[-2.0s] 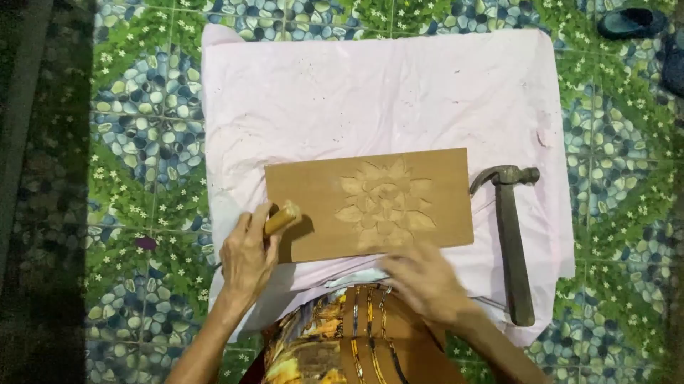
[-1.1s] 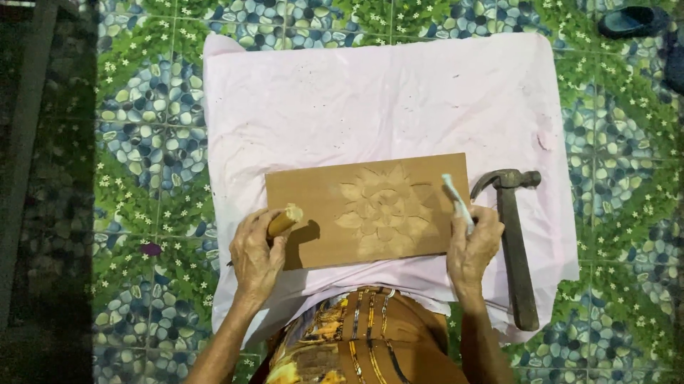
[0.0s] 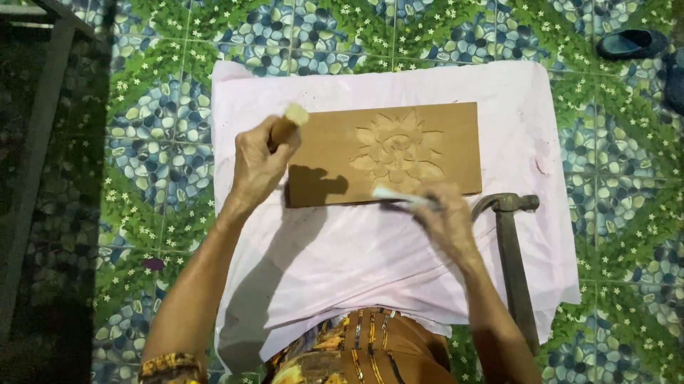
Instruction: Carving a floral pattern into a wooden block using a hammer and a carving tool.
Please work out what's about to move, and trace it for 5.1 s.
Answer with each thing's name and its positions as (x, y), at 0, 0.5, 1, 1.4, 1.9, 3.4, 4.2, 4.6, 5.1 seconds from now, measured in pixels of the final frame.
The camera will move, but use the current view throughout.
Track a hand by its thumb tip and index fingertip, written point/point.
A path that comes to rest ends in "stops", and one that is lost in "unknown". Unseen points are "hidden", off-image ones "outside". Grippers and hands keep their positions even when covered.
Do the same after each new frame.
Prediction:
wooden-handled carving chisel: (273, 143) (301, 125) (307, 132) (305, 127) (305, 129) (302, 155) (345, 141) (340, 144) (303, 141)
claw hammer: (512, 256) (512, 256) (512, 258) (527, 258) (500, 250) (482, 238) stops
small white brush: (404, 197) (389, 234) stops
left hand: (289, 146)/(291, 139) (277, 105)/(293, 102) (268, 107)/(293, 114) (273, 110)/(291, 99) (269, 108)/(289, 105) (300, 153)/(290, 151) (361, 141)/(350, 135) (362, 146)/(346, 138) (302, 132)/(291, 133)
right hand: (406, 215)/(415, 201) (496, 235)/(520, 224) (494, 244)/(518, 234) (527, 246)/(532, 236) (500, 233)/(488, 216) (479, 223)/(463, 205) stops

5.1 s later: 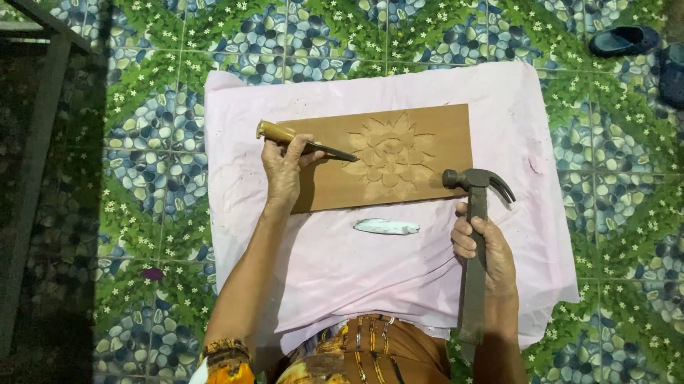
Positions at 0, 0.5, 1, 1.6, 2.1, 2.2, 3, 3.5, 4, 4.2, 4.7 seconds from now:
wooden-handled carving chisel: (306, 144) (306, 141) (320, 127) (382, 122) (403, 130) (403, 128) (398, 127) (395, 127) stops
claw hammer: (476, 237) (475, 237) (476, 239) (497, 207) (499, 196) (500, 195) (508, 191) (506, 194) (503, 195) (502, 193) (499, 166)
left hand: (304, 135)/(294, 137) (306, 134)/(297, 133) (328, 122)/(315, 117) (395, 128)/(392, 100) (409, 140)/(426, 117) (407, 142)/(413, 119) (404, 139)/(406, 117) (402, 140)/(404, 115) (401, 141)/(399, 120) (401, 140)/(399, 117) (394, 139)/(396, 124)
right hand: (473, 220)/(459, 205) (474, 220)/(459, 204) (473, 222)/(460, 207) (490, 196)/(488, 174) (486, 196)/(483, 164) (487, 195)/(486, 164) (496, 192)/(495, 161) (495, 191)/(492, 163) (491, 193)/(490, 165) (490, 191)/(488, 163) (480, 161)/(478, 149)

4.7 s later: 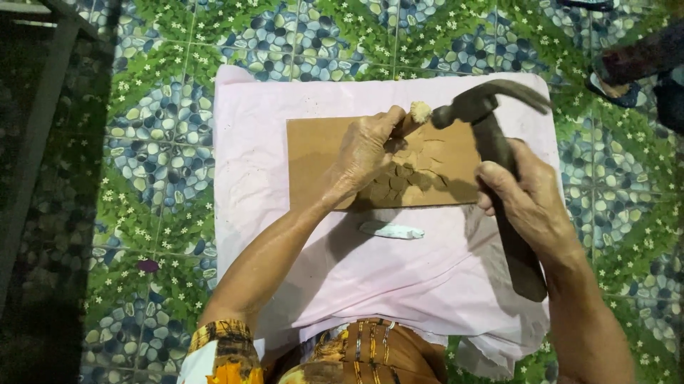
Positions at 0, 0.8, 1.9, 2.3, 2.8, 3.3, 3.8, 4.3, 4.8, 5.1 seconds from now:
wooden-handled carving chisel: (394, 134) (401, 139) (342, 155) (308, 149) (332, 161) (303, 147) (308, 151) (308, 147) (310, 158) (303, 160)
claw hammer: (501, 174) (517, 149) (498, 215) (468, 214) (465, 215) (463, 219) stops
left hand: (398, 145)/(401, 130) (408, 152)/(422, 117) (361, 164)/(353, 152) (322, 146)/(313, 139) (352, 161)/(352, 142) (307, 128)/(304, 139) (301, 124)/(300, 147) (304, 122)/(301, 145) (336, 141)/(325, 151) (316, 155)/(304, 153)
right hand: (482, 168)/(480, 156) (504, 152)/(498, 156) (483, 213)/(482, 212) (464, 187)/(452, 190) (453, 191)/(449, 198) (451, 197)/(451, 203) stops

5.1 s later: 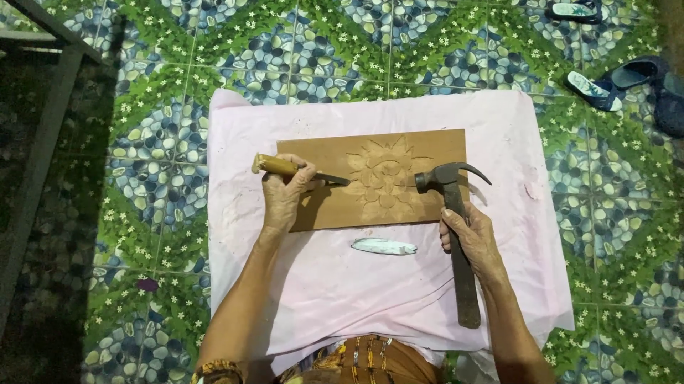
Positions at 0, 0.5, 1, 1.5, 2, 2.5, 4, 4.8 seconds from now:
wooden-handled carving chisel: (301, 172) (300, 172) (302, 172) (301, 173) (302, 174) (320, 169) (344, 171) (268, 188)
claw hammer: (457, 231) (458, 231) (458, 229) (458, 230) (457, 228) (459, 226) (463, 194) (483, 230)
left hand: (314, 166)/(302, 164) (310, 167)/(299, 164) (313, 169)/(301, 164) (312, 170)/(300, 165) (313, 171)/(301, 167) (341, 171)/(330, 166) (364, 172)/(353, 175) (274, 189)/(274, 186)
right hand: (445, 209)/(446, 215) (446, 209)/(446, 214) (445, 208)/(445, 213) (445, 207)/(446, 213) (445, 207)/(446, 212) (445, 203)/(446, 206) (449, 203)/(459, 192) (463, 205)/(473, 204)

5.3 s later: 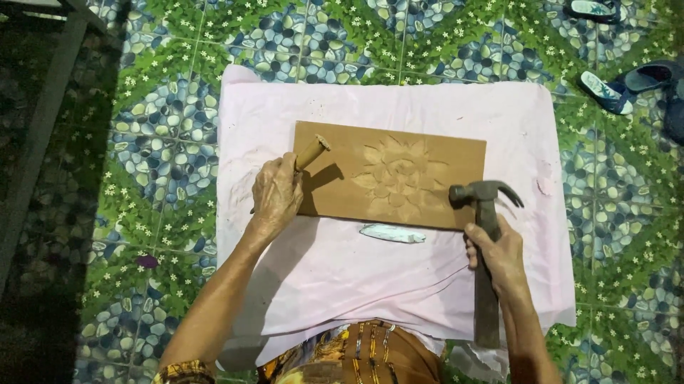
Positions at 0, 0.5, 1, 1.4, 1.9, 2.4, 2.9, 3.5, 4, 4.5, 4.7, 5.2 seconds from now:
wooden block with carved flower: (388, 176) (383, 200) (377, 196) stops
wooden-handled carving chisel: (291, 174) (285, 168) (412, 192) (427, 196) (431, 204) (424, 198) (420, 190) (415, 188) (386, 178) (365, 161) (317, 156) (322, 154)
claw hammer: (486, 250) (484, 291) (476, 248) (470, 248) (470, 248) (470, 248) (470, 248) (470, 248) (470, 248) (470, 248) (465, 244) (470, 246)
left hand: (298, 175)/(296, 171) (290, 165)/(291, 159) (439, 202)/(428, 190) (459, 211)/(445, 196) (449, 210)/(451, 203) (432, 203)/(450, 193) (430, 195)/(431, 180) (425, 196)/(429, 179) (419, 183)/(418, 175) (374, 168)/(370, 151) (327, 153)/(325, 150) (333, 145)/(328, 141)
right hand: (466, 226)/(475, 227) (464, 271)/(472, 253) (450, 226)/(462, 207) (454, 234)/(474, 229) (476, 218)/(464, 209) (447, 199)/(448, 192) (432, 192)/(439, 182) (425, 191)/(432, 180) (389, 197)/(406, 149) (474, 217)/(494, 203) (451, 244)/(472, 233) (454, 248)/(470, 245)

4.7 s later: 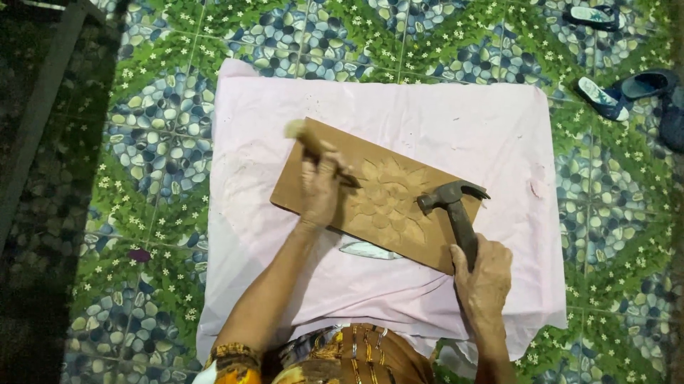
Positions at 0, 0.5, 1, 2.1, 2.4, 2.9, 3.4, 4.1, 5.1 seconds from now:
wooden-handled carving chisel: (323, 154) (328, 151) (327, 140) (420, 187) (420, 192) (418, 190) stops
claw hammer: (467, 247) (472, 250) (473, 247) (514, 252) (513, 258) (512, 261) (534, 250) (537, 251) (508, 246)
left hand: (333, 151)/(331, 148) (340, 143)/(335, 139) (317, 125)/(327, 123) (446, 190)/(442, 176) (438, 193)/(436, 187) (433, 192)/(436, 183) (436, 188)/(433, 180) (438, 188)/(431, 183) (437, 193)/(423, 183)
right hand: (452, 247)/(474, 237) (455, 251)/(470, 249) (459, 242)/(467, 245) (517, 253)/(508, 241) (517, 260)/(506, 247) (510, 261)/(507, 248) (522, 254)/(530, 241) (523, 253)/(528, 239) (500, 255)/(504, 239)

